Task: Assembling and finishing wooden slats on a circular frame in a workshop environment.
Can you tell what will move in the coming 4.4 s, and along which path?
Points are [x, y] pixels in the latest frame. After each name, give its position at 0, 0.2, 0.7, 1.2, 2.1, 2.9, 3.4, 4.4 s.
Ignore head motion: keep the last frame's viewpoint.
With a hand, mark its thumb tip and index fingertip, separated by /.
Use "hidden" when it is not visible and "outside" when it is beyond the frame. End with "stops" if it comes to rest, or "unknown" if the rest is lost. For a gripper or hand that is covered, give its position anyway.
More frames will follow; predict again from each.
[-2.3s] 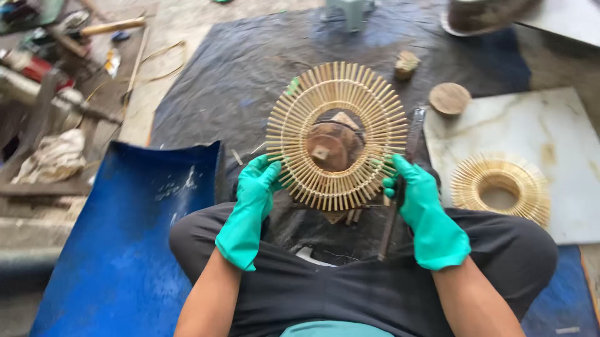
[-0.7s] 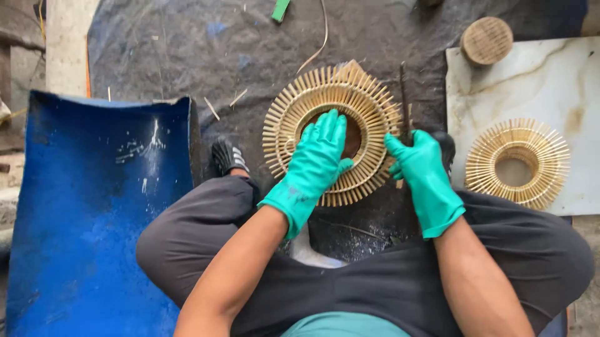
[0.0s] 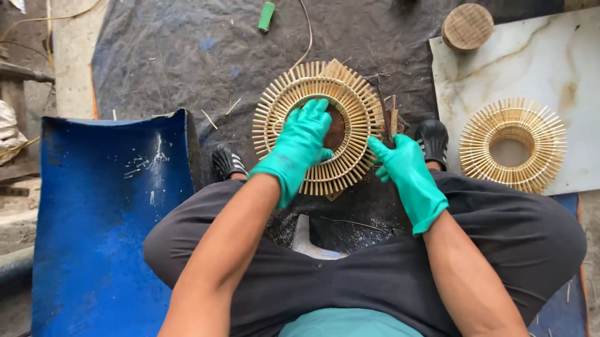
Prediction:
circular bamboo slat frame: [319, 128] [313, 128] [321, 140] [319, 140] [317, 140] [319, 140] [323, 136] [323, 135]
long flat metal file: [394, 134] [394, 134] [394, 134] [394, 134] [419, 152] [383, 216] [385, 203] [395, 207]
brown wooden disc with square peg: [324, 128] [320, 125] [326, 140] [325, 140] [323, 133] [325, 134] [329, 134] [330, 133]
left hand: [328, 158]/[325, 118] [338, 150]/[323, 109] [335, 166]/[332, 129] [335, 165]/[328, 123] [339, 153]/[320, 110] [333, 156]/[310, 115] [334, 160]/[315, 114] [335, 162]/[326, 118]
right hand: [368, 142]/[378, 145] [379, 132]/[384, 143] [357, 135]/[380, 133] [358, 136]/[375, 138] [450, 144]/[422, 147] [397, 192]/[392, 173] [396, 179]/[393, 167] [410, 184]/[404, 178]

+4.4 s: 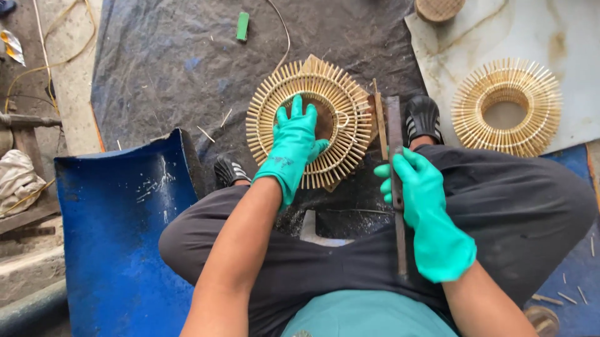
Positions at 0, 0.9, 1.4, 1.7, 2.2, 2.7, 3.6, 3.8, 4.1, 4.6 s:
long flat metal file: [397, 185] [398, 204] [385, 189] [389, 189] [402, 206] [387, 183] [389, 191] [396, 197] [397, 204] [396, 198]
left hand: [325, 148]/[309, 106] [318, 152]/[316, 109] [323, 152]/[299, 107] [321, 152]/[301, 105] [318, 154]/[304, 106] [327, 150]/[298, 107] [315, 155]/[309, 106] stops
right hand: [398, 158]/[394, 154] [388, 171]/[383, 166] [373, 163]/[371, 156] [382, 162]/[379, 155] [387, 172]/[380, 172] [385, 157]/[381, 150] [371, 161]/[367, 160] [397, 162]/[389, 159] [382, 170]/[375, 170] [384, 167]/[378, 167]

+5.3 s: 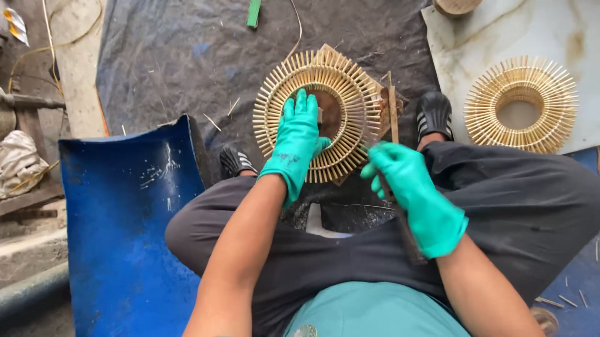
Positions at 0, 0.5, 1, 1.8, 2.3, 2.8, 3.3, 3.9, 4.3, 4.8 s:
circular bamboo slat frame: [317, 117] [316, 117] [316, 116] [314, 122] [314, 118] [322, 118] [323, 126] [328, 135] [314, 139] [321, 145]
long flat metal file: [392, 195] [401, 188] [406, 215] [390, 189] [408, 206] [497, 176] [441, 99] hidden hidden hidden
brown wooden disc with square peg: [322, 113] [321, 114] [320, 112] [318, 119] [320, 116] [327, 116] [319, 127] [324, 138] [315, 141] [324, 146]
left hand: [325, 147]/[310, 98] [321, 148]/[313, 98] [332, 142]/[306, 96] [331, 142]/[300, 101] [329, 145]/[303, 100] [332, 143]/[318, 94] [277, 134]/[269, 122] [275, 131]/[277, 124] [296, 117]/[291, 117] [304, 107]/[305, 103]
right hand: [382, 147]/[376, 146] [397, 148]/[391, 145] [391, 177]/[383, 175] [374, 157]/[370, 156] [395, 164]/[385, 164] [417, 153]/[410, 141] [413, 116]/[416, 134] [385, 116]/[403, 120] [317, 103]/[333, 106] [330, 113]/[332, 116]

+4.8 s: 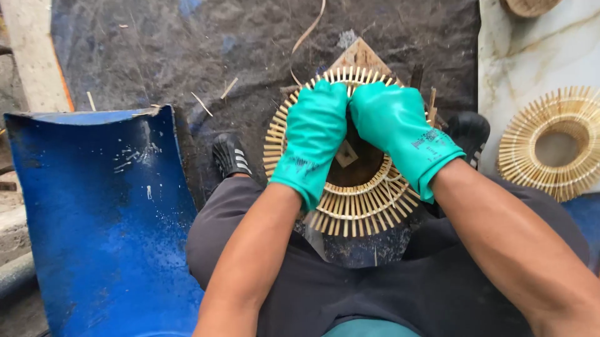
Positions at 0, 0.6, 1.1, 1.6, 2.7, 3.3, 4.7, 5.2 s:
circular bamboo slat frame: [348, 153] [350, 138] [358, 151] [348, 139] [360, 131] [349, 131] [359, 157] [331, 128]
brown wooden disc with square peg: [352, 154] [355, 145] [359, 156] [349, 143] [352, 136] [344, 136] [323, 134] [323, 134]
left hand: [332, 101]/[334, 96] [339, 95]/[333, 97] [343, 115]/[334, 120] [318, 131]/[314, 103] [301, 120]/[303, 101] [307, 123]/[308, 103] [280, 203]/[309, 183] [255, 144]/[246, 128]
right hand: [364, 111]/[365, 113] [367, 102]/[368, 107] [366, 112]/[377, 111] [352, 105]/[381, 105] [436, 40]/[432, 56] [378, 134]/[397, 151] [478, 76]/[468, 72] [388, 109]/[396, 108]

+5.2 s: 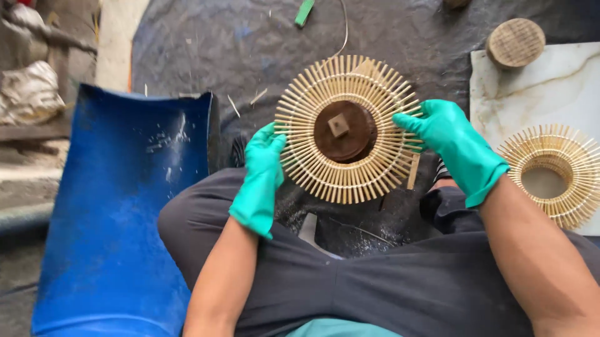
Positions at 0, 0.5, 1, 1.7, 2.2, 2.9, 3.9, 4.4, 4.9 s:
circular bamboo slat frame: [349, 129] [345, 128] [343, 124] [345, 142] [340, 128] [342, 137] [337, 143] stops
brown wooden disc with square peg: [342, 131] [342, 131] [346, 125] [337, 140] [339, 131] [339, 143] [333, 148] [339, 148] [338, 147]
left hand: [283, 135]/[279, 121] [318, 145]/[299, 108] [353, 166]/[356, 95] [339, 145]/[331, 121] [228, 92]/[275, 100] [287, 116]/[282, 110] [317, 94]/[316, 87] [322, 92]/[320, 88] [290, 111]/[284, 103]
right hand: [397, 116]/[405, 120] [386, 114]/[401, 116] [386, 114]/[406, 116] [440, 88]/[438, 93] [412, 96]/[401, 108] [394, 85]/[408, 91] [341, 107]/[348, 108] [331, 101]/[353, 103] [415, 64]/[419, 91]

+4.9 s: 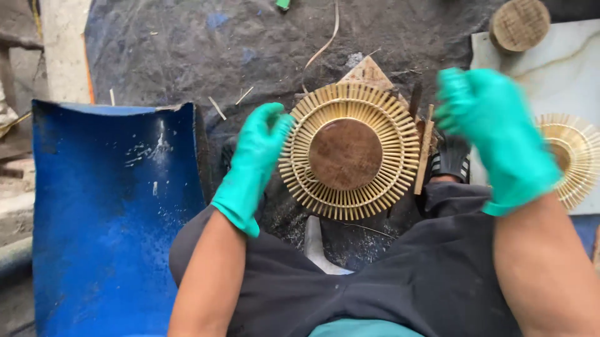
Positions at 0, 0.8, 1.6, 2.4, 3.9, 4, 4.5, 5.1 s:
circular bamboo slat frame: [349, 152] [359, 157] [364, 154] [366, 152] [352, 149] [353, 151] [355, 156] [358, 159]
brown wooden disc with square peg: [345, 154] [354, 160] [360, 156] [362, 155] [349, 151] [350, 153] [353, 160] [356, 160]
left hand: [290, 119]/[281, 107] [332, 151]/[306, 110] [347, 162]/[316, 108] [352, 147]/[331, 92] [303, 132]/[288, 128] [304, 140]/[282, 138] [355, 146]/[338, 95] [347, 140]/[321, 92]
right hand: [444, 70]/[443, 98] [384, 77]/[407, 87] [385, 93]/[405, 99] [425, 100]/[440, 118] [409, 118]/[415, 141] [408, 114]/[422, 135] [360, 104]/[382, 105] [410, 84]/[427, 104]

